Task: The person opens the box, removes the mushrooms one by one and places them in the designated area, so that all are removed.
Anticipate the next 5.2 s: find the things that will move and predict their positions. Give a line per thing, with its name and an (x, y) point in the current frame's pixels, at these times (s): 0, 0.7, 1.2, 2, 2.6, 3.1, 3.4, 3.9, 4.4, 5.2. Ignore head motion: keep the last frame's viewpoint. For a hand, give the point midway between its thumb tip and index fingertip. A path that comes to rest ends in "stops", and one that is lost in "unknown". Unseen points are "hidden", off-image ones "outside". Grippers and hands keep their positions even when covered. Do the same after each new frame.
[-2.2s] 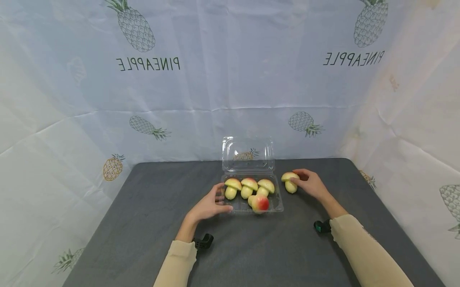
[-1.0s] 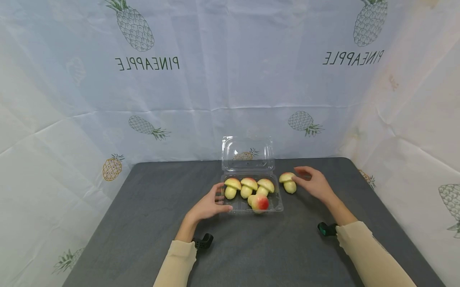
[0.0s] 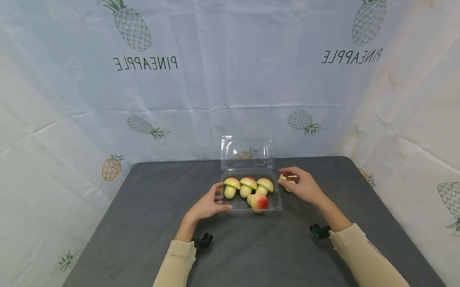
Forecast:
yellow and red toy mushroom: (258, 203) (258, 203) (258, 203) (258, 203) (257, 203) (257, 203) (258, 201) (258, 198) (262, 193) (275, 185)
right hand: (280, 178) (269, 187) (261, 192) (255, 198) (255, 201) (256, 201) (256, 199) (258, 196) (263, 191) (279, 185)

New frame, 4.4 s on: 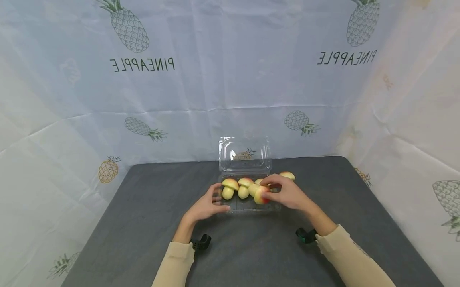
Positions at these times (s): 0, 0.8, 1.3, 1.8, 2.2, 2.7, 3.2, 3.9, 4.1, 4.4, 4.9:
yellow and red toy mushroom: (259, 194) (272, 185) (283, 181) (294, 176) (301, 174) (305, 174) (306, 176) (302, 182) stops
right hand: (261, 191) (277, 185) (289, 182) (303, 176) (310, 174) (313, 173) (313, 174) (308, 177) stops

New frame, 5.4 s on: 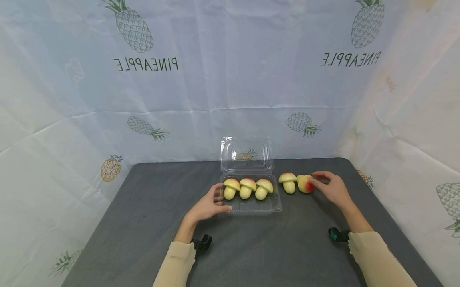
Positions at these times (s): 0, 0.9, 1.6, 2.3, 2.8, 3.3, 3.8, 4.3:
right hand: (314, 178) (299, 176) (282, 178) (271, 181) (264, 183) stops

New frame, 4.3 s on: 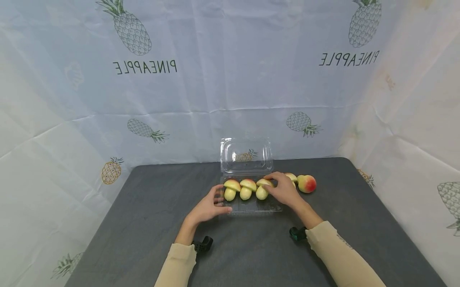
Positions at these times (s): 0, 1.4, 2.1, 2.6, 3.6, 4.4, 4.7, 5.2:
yellow and red toy mushroom: (264, 189) (277, 187) (292, 186) (303, 183) (317, 176) (322, 175) (321, 179) (320, 181)
right hand: (264, 184) (277, 182) (295, 180) (307, 178) (323, 170) (328, 169) (326, 173) (322, 175)

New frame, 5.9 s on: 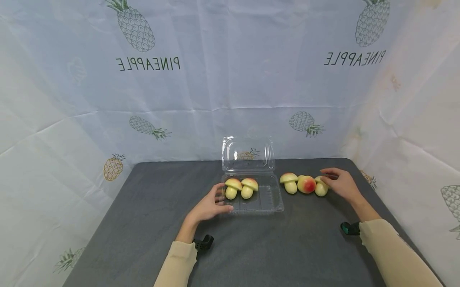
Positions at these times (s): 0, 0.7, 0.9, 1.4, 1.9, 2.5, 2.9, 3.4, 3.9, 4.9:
right hand: (323, 175) (320, 172) (318, 172) (308, 175) (296, 178) (284, 181) (278, 182) (267, 181) (259, 180) (249, 181)

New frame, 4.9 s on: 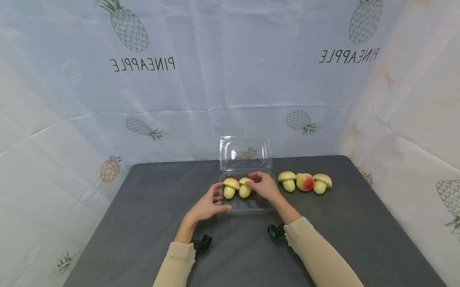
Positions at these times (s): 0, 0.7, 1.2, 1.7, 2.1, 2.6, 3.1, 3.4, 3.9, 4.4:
yellow and red toy mushroom: (246, 187) (247, 187) (248, 186) (253, 188) (258, 189) (268, 191) (276, 192) (281, 192) (288, 192) (295, 194)
right hand: (247, 181) (247, 180) (248, 180) (254, 181) (259, 182) (270, 184) (278, 186) (283, 186) (292, 186) (299, 189)

